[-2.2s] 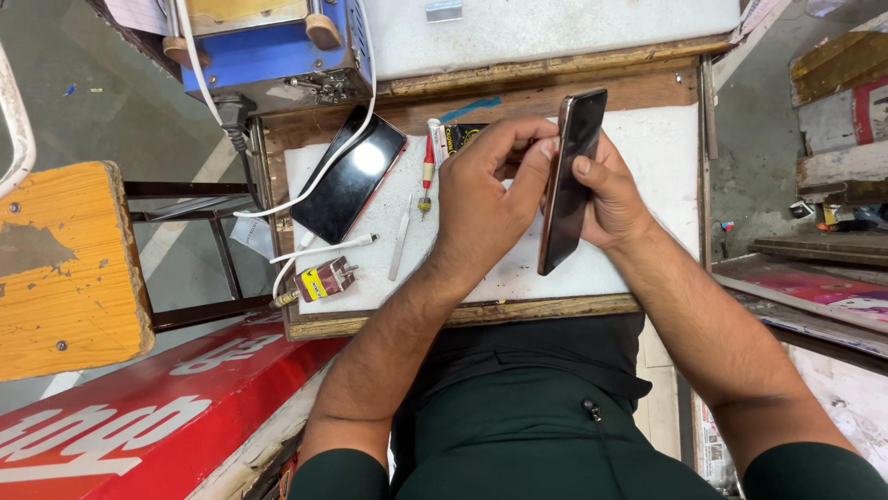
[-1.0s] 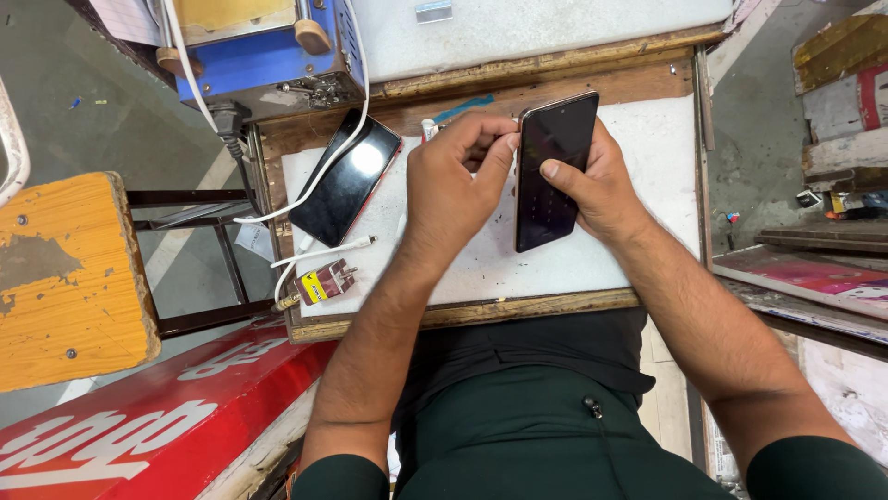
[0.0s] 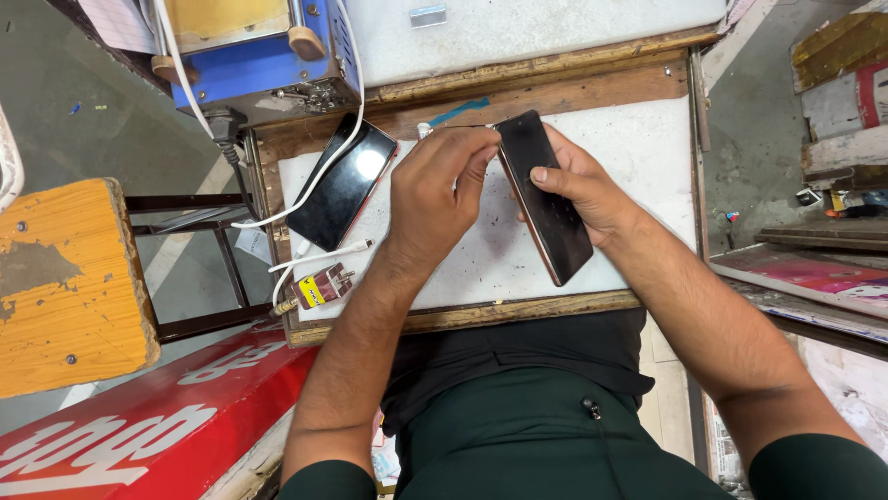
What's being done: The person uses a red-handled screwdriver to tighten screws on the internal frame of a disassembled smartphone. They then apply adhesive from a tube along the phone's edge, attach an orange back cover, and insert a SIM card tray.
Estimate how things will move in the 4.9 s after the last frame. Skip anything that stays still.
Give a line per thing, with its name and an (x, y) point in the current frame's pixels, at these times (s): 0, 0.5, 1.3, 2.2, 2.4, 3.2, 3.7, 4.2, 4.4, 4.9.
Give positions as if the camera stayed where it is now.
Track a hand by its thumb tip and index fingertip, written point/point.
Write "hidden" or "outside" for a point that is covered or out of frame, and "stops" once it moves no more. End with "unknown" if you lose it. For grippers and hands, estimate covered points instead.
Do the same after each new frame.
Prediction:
orange-backed smartphone with loose screen: (542, 197) (544, 198) (543, 194) (539, 200) (525, 190) (488, 179) (490, 176) (491, 175) (489, 172) (484, 150)
left hand: (491, 145)/(492, 134) (482, 154)/(498, 147) (486, 158)/(489, 152) (496, 165)/(495, 137) (501, 185)/(497, 169) (501, 207)/(427, 131) (491, 208)/(438, 130) (493, 209)/(435, 128) (492, 207)/(435, 126) (500, 199)/(446, 127)
right hand: (535, 173)/(513, 134) (534, 172)/(508, 131) (527, 170)/(508, 134) (527, 187)/(517, 126) (514, 196)/(523, 120) (512, 219)/(495, 166) (518, 214)/(494, 168) (513, 212)/(495, 164) (510, 211)/(494, 162) (531, 195)/(504, 151)

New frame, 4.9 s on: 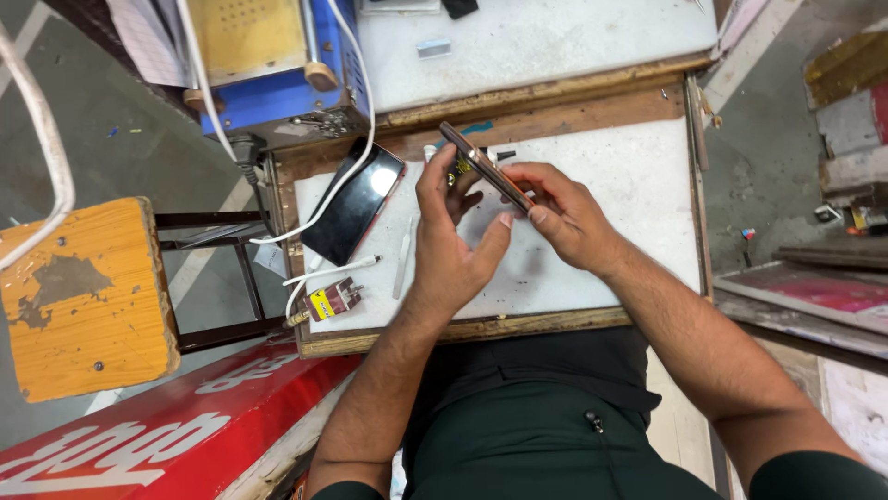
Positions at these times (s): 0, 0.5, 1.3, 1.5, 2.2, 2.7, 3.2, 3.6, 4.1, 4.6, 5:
orange-backed smartphone with loose screen: (488, 171) (511, 192) (507, 208) (497, 211) (512, 234) (505, 234) (511, 226) (514, 226) (521, 228) (504, 234) (505, 243)
left hand: (504, 217)/(451, 149) (458, 200)/(450, 154) (437, 215)/(419, 150) (431, 214)/(411, 155) (451, 264)/(439, 227) (449, 251)/(431, 210) (436, 235)/(425, 206) (443, 223)/(429, 199) (486, 234)/(472, 194) (503, 275)/(501, 213) (494, 285)/(490, 221)
right hand: (533, 213)/(509, 171) (566, 166)/(495, 200) (565, 175)/(491, 221) (561, 177)/(485, 216) (534, 185)/(530, 172) (527, 268)/(503, 201) (576, 266)/(591, 166) (584, 265)/(610, 163) (602, 263)/(624, 167) (548, 279)/(550, 194) (595, 276)/(638, 169)

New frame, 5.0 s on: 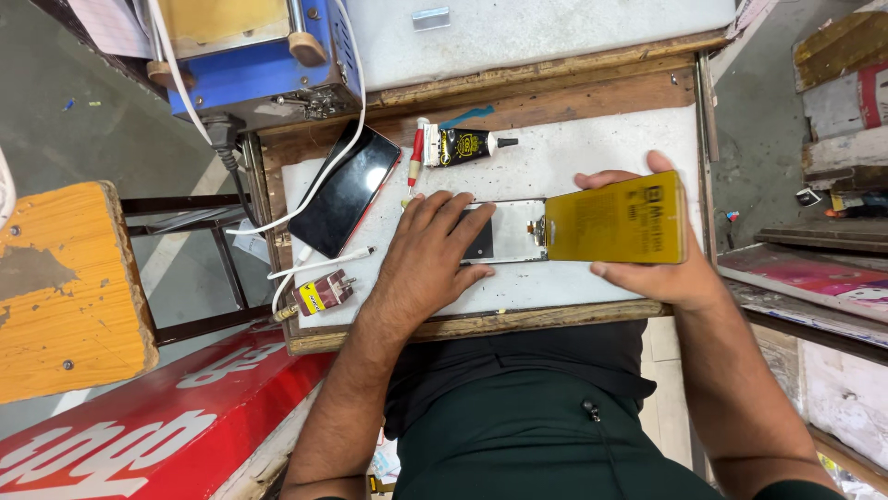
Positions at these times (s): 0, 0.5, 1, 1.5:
orange-backed smartphone with loose screen: (502, 231) (496, 231) (484, 231) (484, 231)
red-handled screwdriver: (415, 162) (407, 152) (405, 160) (422, 143)
left hand: (490, 273)/(486, 208) (459, 220)/(449, 182) (405, 207)/(387, 178) (408, 185)/(413, 159)
right hand: (595, 265)/(646, 155) (694, 205)/(707, 161) (652, 187)/(664, 157) (502, 156)/(485, 132)

